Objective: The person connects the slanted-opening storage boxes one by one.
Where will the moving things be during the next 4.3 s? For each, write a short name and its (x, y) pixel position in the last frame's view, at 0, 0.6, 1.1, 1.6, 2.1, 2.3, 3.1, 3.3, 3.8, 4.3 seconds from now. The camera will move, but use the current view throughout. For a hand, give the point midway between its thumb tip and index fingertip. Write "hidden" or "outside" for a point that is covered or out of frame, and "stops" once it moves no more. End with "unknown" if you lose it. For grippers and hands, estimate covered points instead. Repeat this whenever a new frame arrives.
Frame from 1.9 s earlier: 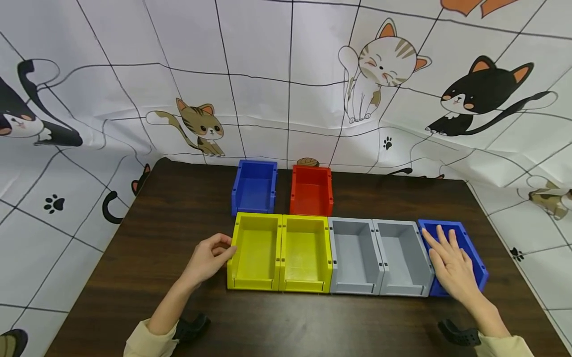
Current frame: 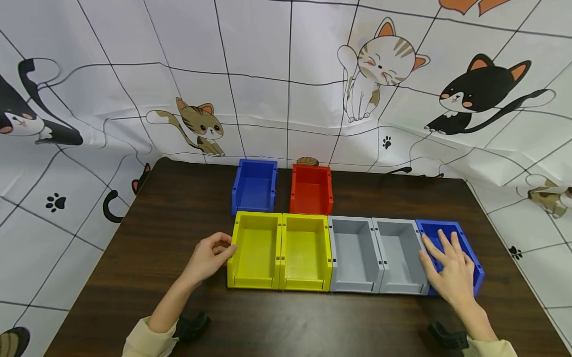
joined yellow and gray storage boxes: (330, 253) (330, 252) (316, 252) (308, 253) (300, 252) (299, 253) (299, 253) (299, 253) (296, 252) (287, 251)
blue storage box: (450, 258) (448, 254) (435, 256) (427, 256) (418, 256) (420, 256) (420, 256) (420, 256) (412, 257) (408, 255)
red storage box: (311, 190) (311, 190) (311, 190) (311, 190) (311, 190) (311, 190) (311, 191) (313, 190) (342, 178) (386, 181)
left hand: (233, 243) (231, 245) (217, 244) (208, 245) (200, 247) (199, 246) (198, 246) (198, 245) (196, 245) (186, 243)
right hand: (416, 243) (416, 239) (407, 211) (372, 179) (339, 177) (331, 180) (324, 183) (327, 182) (358, 167) (401, 169)

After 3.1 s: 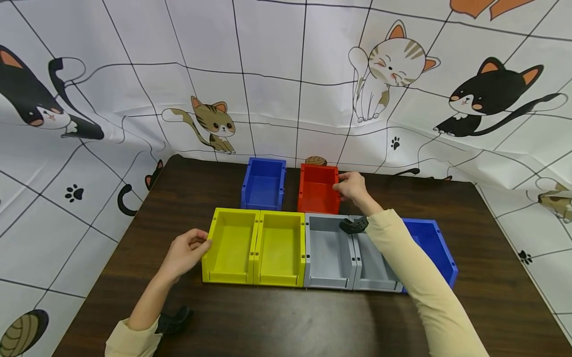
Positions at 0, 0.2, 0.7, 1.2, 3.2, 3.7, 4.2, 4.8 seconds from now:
joined yellow and gray storage boxes: (306, 250) (306, 250) (302, 249) (294, 248) (289, 247) stops
blue storage box: (426, 256) (426, 256) (419, 257) (414, 255) (409, 253) stops
red storage box: (319, 189) (321, 189) (350, 177) (393, 181) hidden hidden (465, 247) (466, 247)
left hand: (209, 239) (209, 239) (206, 238) (198, 236) (193, 237) stops
right hand: (332, 182) (334, 181) (366, 167) (409, 170) unknown

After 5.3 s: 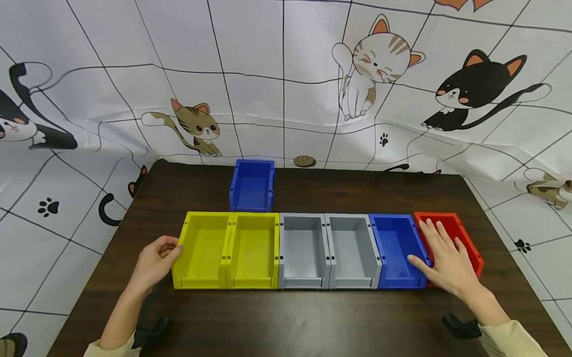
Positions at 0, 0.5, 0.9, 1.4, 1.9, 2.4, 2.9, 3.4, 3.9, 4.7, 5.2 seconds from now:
blue storage box: (252, 186) (252, 186) (252, 186) (252, 186) (252, 186) (252, 186) (252, 186) (252, 187) (252, 187) (255, 188) (270, 177)
right hand: (408, 238) (407, 240) (406, 217) (366, 180) (326, 168) (291, 169) (272, 176) (267, 178) (267, 178) (269, 179) (284, 165)

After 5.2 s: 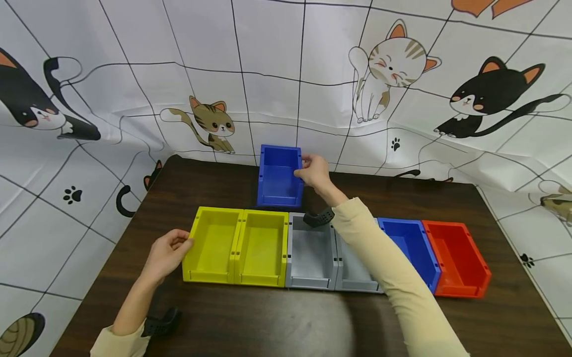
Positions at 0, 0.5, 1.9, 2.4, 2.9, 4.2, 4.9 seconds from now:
joined yellow and gray storage boxes: (288, 249) (280, 248) (268, 245) stops
blue storage box: (408, 256) (402, 257) (389, 253) stops
red storage box: (457, 259) (449, 259) (437, 256) stops
blue storage box: (281, 177) (313, 173) (481, 219) (511, 244) (502, 251) (496, 248) (495, 250)
left hand: (190, 238) (182, 236) (171, 233) stops
right hand: (295, 165) (329, 161) (502, 204) (527, 227) (524, 236) (515, 234) (493, 225)

